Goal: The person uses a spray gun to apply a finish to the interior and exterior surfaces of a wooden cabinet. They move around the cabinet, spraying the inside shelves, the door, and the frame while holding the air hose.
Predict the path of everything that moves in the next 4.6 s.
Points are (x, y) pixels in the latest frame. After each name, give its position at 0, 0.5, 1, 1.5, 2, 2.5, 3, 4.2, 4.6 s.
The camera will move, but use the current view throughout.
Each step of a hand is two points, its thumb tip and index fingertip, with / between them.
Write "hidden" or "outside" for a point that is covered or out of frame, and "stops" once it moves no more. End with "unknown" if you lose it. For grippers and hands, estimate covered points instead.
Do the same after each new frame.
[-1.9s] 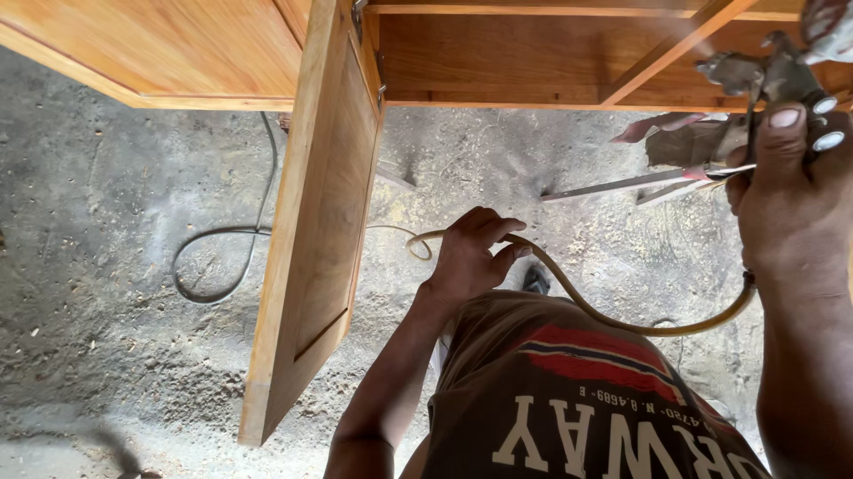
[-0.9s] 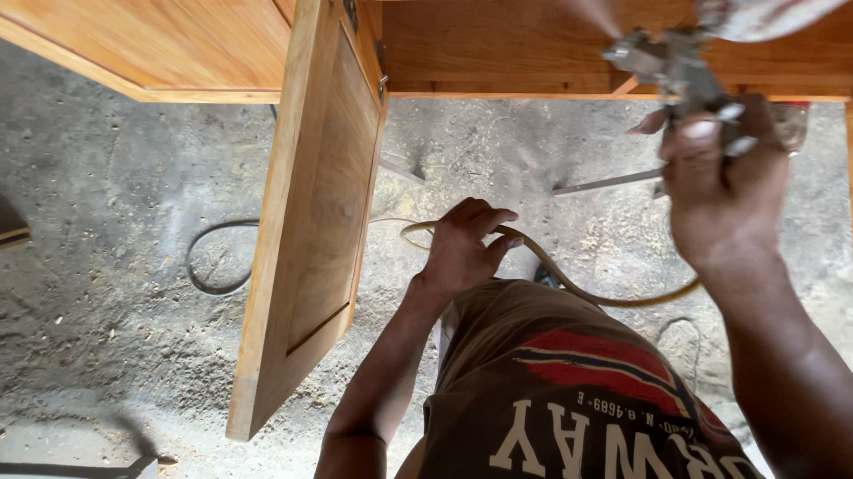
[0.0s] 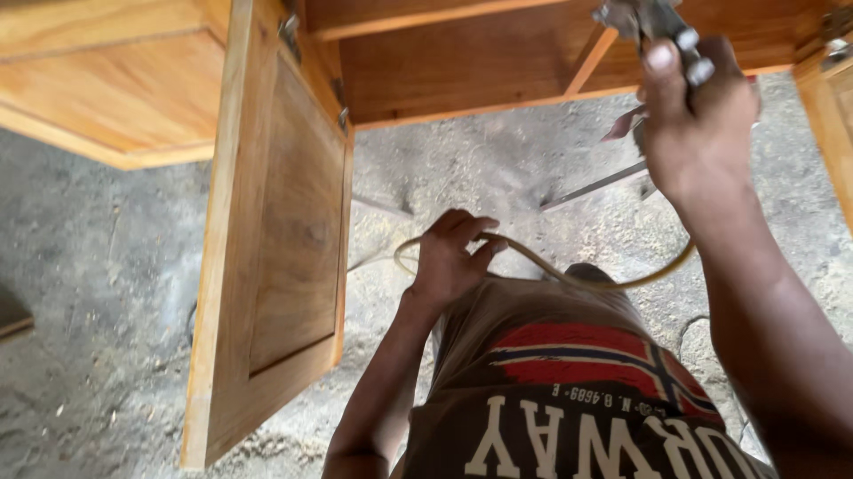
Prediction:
metal spray gun with paint cup: (656, 20) outside outside outside outside outside outside (617, 82) (587, 122)
yellowish air hose: (549, 269) (694, 279) (789, 255) (832, 236) (845, 228) (836, 229) (790, 241) (518, 331) (515, 329)
left hand: (501, 243)/(494, 224) (649, 235)/(646, 211) (738, 217)/(735, 194) (786, 209)/(784, 184) (801, 202)/(796, 179) (790, 201)/(783, 176) (742, 205)/(737, 179) (481, 312)/(475, 296) (482, 316)/(474, 296)
right hand: (654, 52)/(666, 66) outside outside outside outside outside outside (563, 151)/(611, 136) (543, 192)/(595, 172)

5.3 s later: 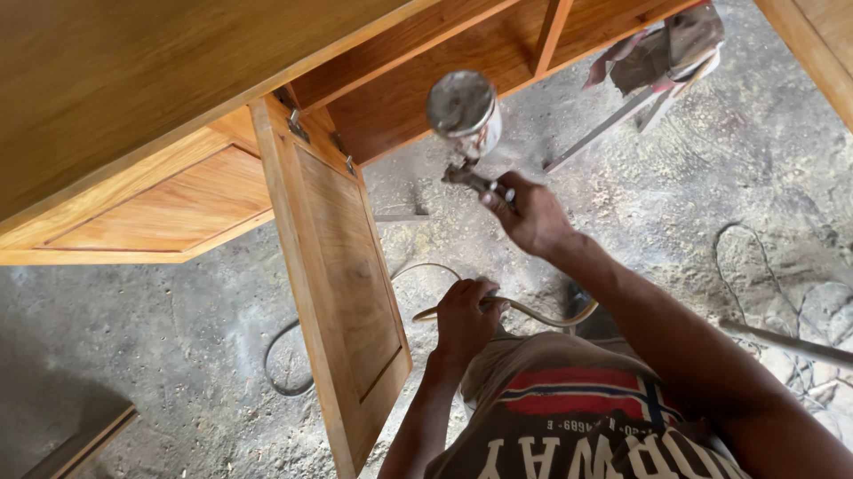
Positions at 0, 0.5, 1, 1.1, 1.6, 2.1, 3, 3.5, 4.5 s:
metal spray gun with paint cup: (469, 140) (793, 144) outside outside outside outside hidden hidden outside
yellowish air hose: (536, 315) (557, 302) (704, 201) (701, 187) (658, 138) (664, 129) (682, 80) (691, 79) (738, 107)
left hand: (505, 303)/(496, 290) (539, 297)/(531, 277) (658, 187)/(650, 174) (661, 166)/(654, 147) (629, 125)/(629, 108) (639, 124)/(636, 108) (657, 80)/(653, 65) (666, 81)/(662, 65) (702, 105)/(697, 84)
right hand: (483, 195)/(494, 195) (745, 196)/(723, 202) outside outside outside/(828, 7) (793, 6)/(820, 6) outside outside outside

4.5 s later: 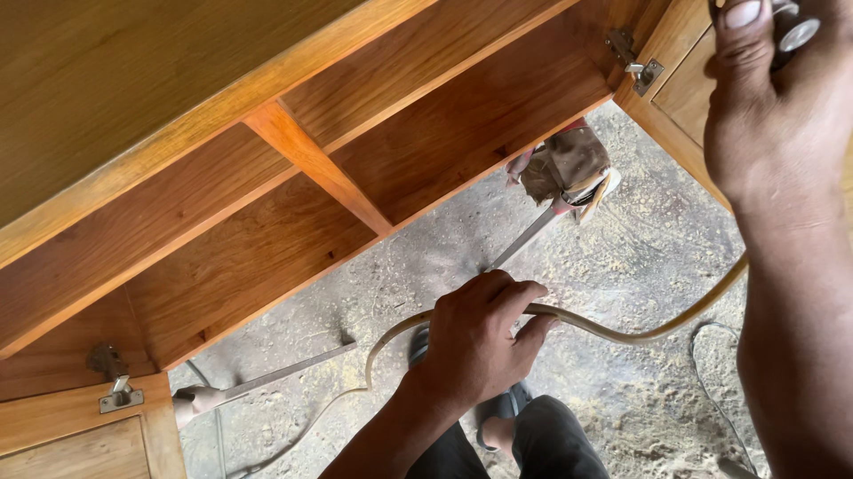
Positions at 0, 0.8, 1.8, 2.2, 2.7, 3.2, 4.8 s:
metal spray gun with paint cup: (792, 24) (681, 179) (641, 223) (674, 205) (681, 180) (614, 202) (624, 145)
yellowish air hose: (606, 333) (494, 465) (548, 473) (477, 418) (461, 377) (446, 412) (500, 302)
left hand: (554, 323)/(540, 291) (455, 429)/(446, 391) (511, 431)/(498, 385) (449, 372)/(444, 335) (418, 348)/(416, 320) (424, 370)/(425, 339) (466, 296)/(459, 268)
right hand: (737, 27)/(736, 19) (653, 301)/(638, 285) (639, 324)/(636, 311) (613, 291)/(645, 277) (567, 255)/(640, 235) (550, 266)/(601, 278) (634, 213)/(600, 180)

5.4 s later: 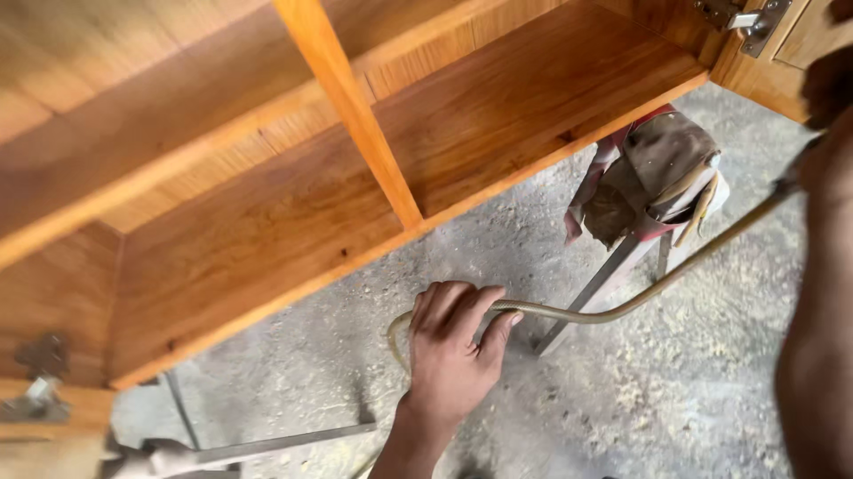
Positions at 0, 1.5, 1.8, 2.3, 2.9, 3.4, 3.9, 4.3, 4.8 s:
metal spray gun with paint cup: (808, 157) (189, 328) (185, 317) (341, 320) (432, 375) (806, 292) outside hidden outside
yellowish air hose: (573, 317) outside outside outside outside outside outside outside (676, 452)
left hand: (513, 317)/(499, 295) outside outside (421, 458)/(426, 461) outside (605, 419)/(580, 424) outside outside/(694, 439) (582, 364)/(600, 322)
right hand: outside/(836, 75) (220, 353)/(225, 324) (216, 338)/(222, 313) (401, 339)/(409, 348) (496, 432)/(465, 418) (748, 370)/(732, 371) outside unknown

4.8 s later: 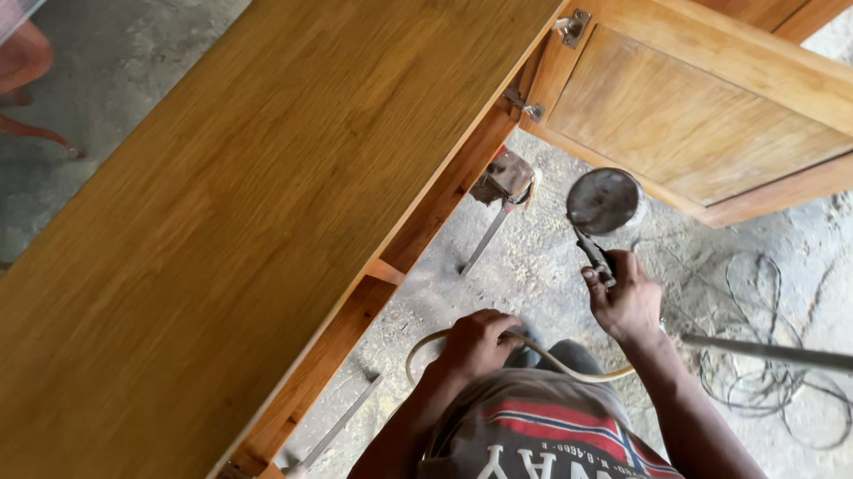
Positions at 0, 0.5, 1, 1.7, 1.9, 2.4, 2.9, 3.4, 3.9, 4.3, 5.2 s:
metal spray gun with paint cup: (596, 221) (821, 33) outside (848, 363) (847, 372) outside outside (840, 312) (721, 296) (595, 241) (641, 205)
yellowish air hose: (549, 359) (580, 350) (690, 445) (699, 356) (720, 370) (761, 453) (751, 460) (679, 427) (552, 386) (510, 379) (552, 346)
left hand: (515, 343)/(516, 325) (516, 315)/(514, 302) (622, 368)/(626, 356) outside outside (730, 345)/(726, 336) (707, 352)/(705, 343) (639, 400)/(636, 368) (527, 371)/(527, 355) (475, 362)/(477, 350) (510, 339)/(508, 325)
right hand: (586, 272)/(608, 257) outside/(803, 32) outside (805, 448)/(823, 428) (819, 454)/(842, 426) outside outside (837, 327)/(777, 333) (681, 325)/(676, 326) (573, 282)/(585, 277) (617, 259)/(651, 227)

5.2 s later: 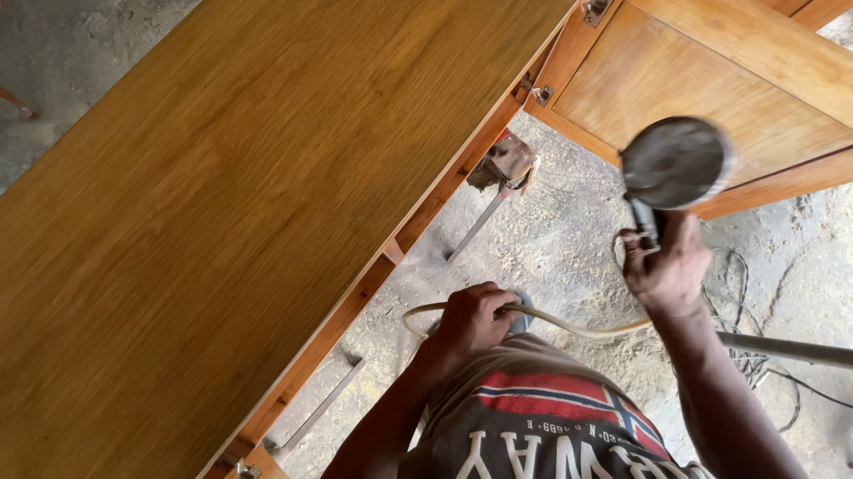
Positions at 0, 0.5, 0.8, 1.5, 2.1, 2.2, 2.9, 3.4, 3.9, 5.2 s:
metal spray gun with paint cup: (660, 184) (601, 200) (716, 205) (612, 225) (716, 249) (679, 251) (776, 283) (647, 261) (777, 300) (679, 288)
yellowish air hose: (560, 322) (568, 333) (575, 325) (586, 346) (592, 341) (592, 347) (606, 344) (600, 361) (608, 351) (613, 375)
left hand: (518, 314)/(515, 300) (531, 318)/(531, 307) (530, 317)/(534, 305) (553, 330)/(551, 321) (551, 324)/(552, 316) (558, 328)/(556, 321) (563, 330)/(563, 320) (569, 342)/(569, 333) (569, 332)/(570, 323) (579, 350)/(581, 343)
right hand: (633, 236)/(666, 206) (596, 245)/(624, 231) (680, 261)/(716, 226) (609, 268)/(637, 255) (687, 293)/(719, 262) (660, 288)/(686, 266) (716, 319)/(752, 297) (640, 305)/(667, 295) (718, 351)/(752, 320) (665, 330)/(693, 319)

